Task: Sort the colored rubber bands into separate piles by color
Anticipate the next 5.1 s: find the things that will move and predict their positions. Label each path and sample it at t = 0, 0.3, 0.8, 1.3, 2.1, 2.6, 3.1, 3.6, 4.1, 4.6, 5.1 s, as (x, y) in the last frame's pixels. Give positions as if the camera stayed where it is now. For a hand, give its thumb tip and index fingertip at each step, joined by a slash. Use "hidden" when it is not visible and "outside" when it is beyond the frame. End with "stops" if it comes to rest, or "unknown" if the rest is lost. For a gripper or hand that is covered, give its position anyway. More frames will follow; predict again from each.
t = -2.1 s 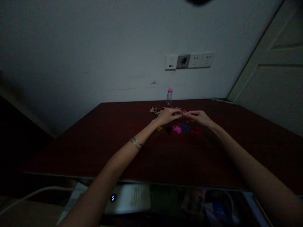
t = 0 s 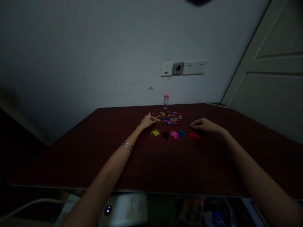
blue rubber band: (155, 121) (155, 121) (176, 127) (180, 128) hidden hidden hidden hidden hidden hidden hidden
red rubber band: hidden hidden hidden hidden hidden (179, 123) (178, 123) (187, 124) (194, 132) hidden hidden
left hand: (155, 122)/(155, 122) (155, 121)/(155, 122) (175, 127)/(177, 128) (179, 128)/(180, 128) (147, 114)/(147, 116) (145, 114)/(146, 116) (146, 116)/(147, 117) (146, 116)/(147, 118) (148, 117)/(149, 118) (156, 124)/(156, 122) (156, 123)/(155, 123)
right hand: (192, 128)/(190, 128) (192, 128)/(190, 128) (192, 127)/(189, 128) (191, 127)/(190, 128) (190, 127)/(188, 127) (179, 125)/(179, 125) (179, 124)/(179, 125) (188, 124)/(189, 126) (197, 132)/(197, 135) (194, 128)/(193, 130) (194, 128)/(192, 129)

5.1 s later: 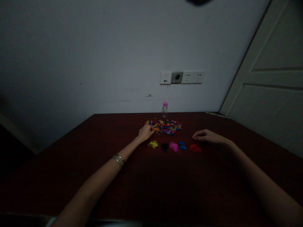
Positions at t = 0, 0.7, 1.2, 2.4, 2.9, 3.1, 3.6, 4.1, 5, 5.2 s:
yellow rubber band: (154, 131) (151, 130) (150, 141) hidden hidden hidden hidden hidden hidden hidden
blue rubber band: hidden hidden hidden hidden (177, 133) (180, 132) (185, 140) hidden hidden hidden
left hand: (154, 132)/(153, 132) (149, 130)/(151, 131) (149, 140)/(149, 141) (135, 120)/(136, 122) (135, 120)/(136, 123) (135, 120)/(136, 122) (137, 119)/(138, 121) (155, 129)/(155, 128) (154, 130)/(153, 130) (154, 129)/(153, 130)
right hand: (194, 139)/(193, 140) (194, 139)/(192, 140) (193, 139)/(192, 140) (175, 134)/(174, 134) (178, 134)/(178, 136) (181, 133)/(182, 135) (188, 139)/(187, 140) (189, 136)/(188, 138) stops

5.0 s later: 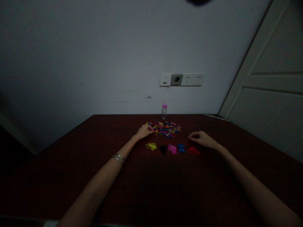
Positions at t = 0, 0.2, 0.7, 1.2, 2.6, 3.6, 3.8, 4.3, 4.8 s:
yellow rubber band: (154, 131) (154, 131) (155, 126) (152, 143) hidden hidden hidden hidden hidden
pink rubber band: hidden hidden hidden hidden hidden (171, 133) (173, 132) (173, 142) hidden
left hand: (153, 131)/(152, 132) (153, 131)/(152, 132) (154, 126)/(154, 127) (150, 142)/(152, 143) (138, 122)/(139, 125) (139, 123)/(139, 126) (138, 123)/(139, 126) (139, 124)/(140, 126) (141, 125)/(141, 126)
right hand: (190, 139)/(188, 140) (190, 139)/(188, 140) (190, 140)/(188, 140) (189, 140)/(187, 141) (179, 136)/(177, 135) (175, 136)/(171, 133) (177, 135)/(172, 133) (178, 145)/(173, 143) (189, 137)/(184, 135)

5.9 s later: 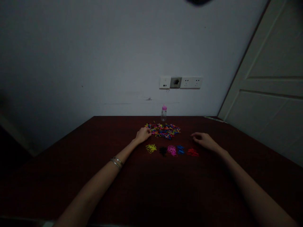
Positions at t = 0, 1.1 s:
black rubber band: (151, 134) (164, 141)
left hand: (151, 134)/(151, 134) (164, 141)/(164, 142)

